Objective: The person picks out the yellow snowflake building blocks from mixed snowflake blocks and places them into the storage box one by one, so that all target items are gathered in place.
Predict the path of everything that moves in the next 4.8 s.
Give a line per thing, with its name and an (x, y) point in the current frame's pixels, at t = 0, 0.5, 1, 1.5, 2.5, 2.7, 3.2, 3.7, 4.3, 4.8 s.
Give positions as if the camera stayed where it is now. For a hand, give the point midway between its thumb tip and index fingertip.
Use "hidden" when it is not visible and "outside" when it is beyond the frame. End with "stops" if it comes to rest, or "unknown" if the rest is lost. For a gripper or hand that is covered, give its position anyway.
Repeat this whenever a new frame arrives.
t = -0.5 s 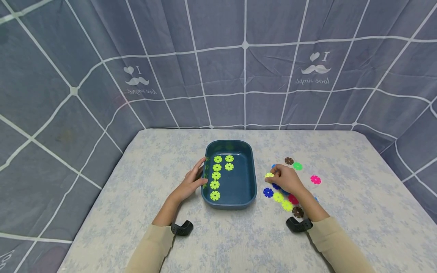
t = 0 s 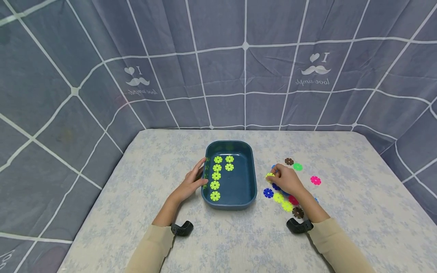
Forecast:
yellow snowflake block: (270, 176) (268, 176) (266, 173) (266, 168) (251, 166) (246, 166) (236, 169) (229, 171) (226, 172) (227, 175)
right hand: (268, 177) (266, 176) (265, 173) (263, 168) (248, 164) (244, 166) (233, 168) (226, 169) (221, 171) (221, 176)

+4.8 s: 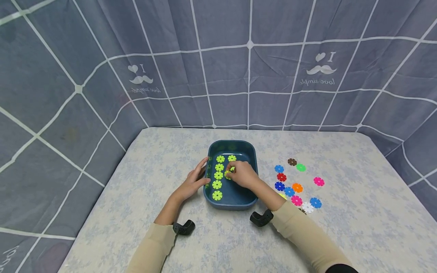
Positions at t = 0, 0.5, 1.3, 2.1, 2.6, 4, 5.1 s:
right hand: (224, 176) (227, 177) (230, 176) (226, 172) (228, 174) (264, 176) (279, 192)

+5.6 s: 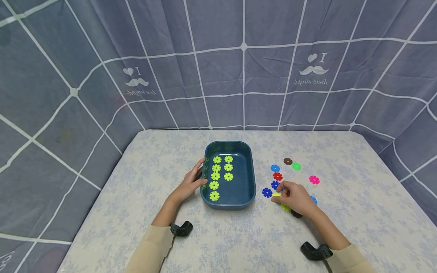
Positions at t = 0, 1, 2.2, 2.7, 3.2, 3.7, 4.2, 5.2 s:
yellow snowflake block: (277, 196) (277, 195) (276, 192) (270, 186) (263, 182) (251, 178) (241, 177) (227, 180)
right hand: (273, 196) (274, 198) (274, 190) (268, 184) (261, 179) (250, 176) (239, 174) (223, 177)

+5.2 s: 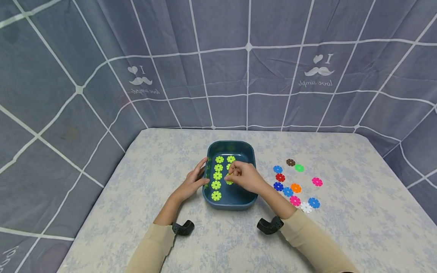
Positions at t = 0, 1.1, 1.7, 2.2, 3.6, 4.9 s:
right hand: (225, 177) (225, 187) (226, 189) (226, 189) (224, 180) (255, 180)

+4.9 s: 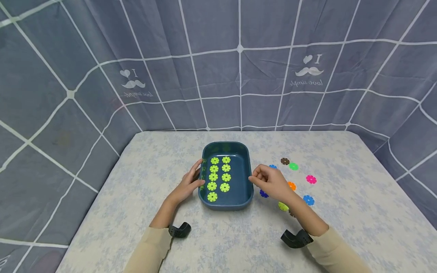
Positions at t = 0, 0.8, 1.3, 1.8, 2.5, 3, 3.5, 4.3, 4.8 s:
yellow snowflake block: (283, 206) (283, 206) (283, 206) (283, 206) (283, 204) (284, 204) (285, 205) (279, 198) (271, 193)
right hand: (249, 180) (266, 191) (272, 198) (279, 204) (280, 207) (282, 206) (282, 205) (276, 197) (269, 192)

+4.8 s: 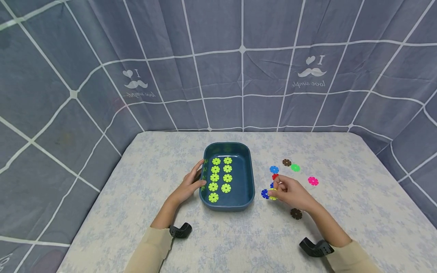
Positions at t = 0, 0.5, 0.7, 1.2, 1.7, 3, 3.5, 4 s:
yellow snowflake block: (272, 194) (265, 190) (261, 189) (249, 188) (238, 190) (227, 197) stops
right hand: (270, 193) (262, 189) (258, 187) (246, 187) (235, 188) (223, 199) stops

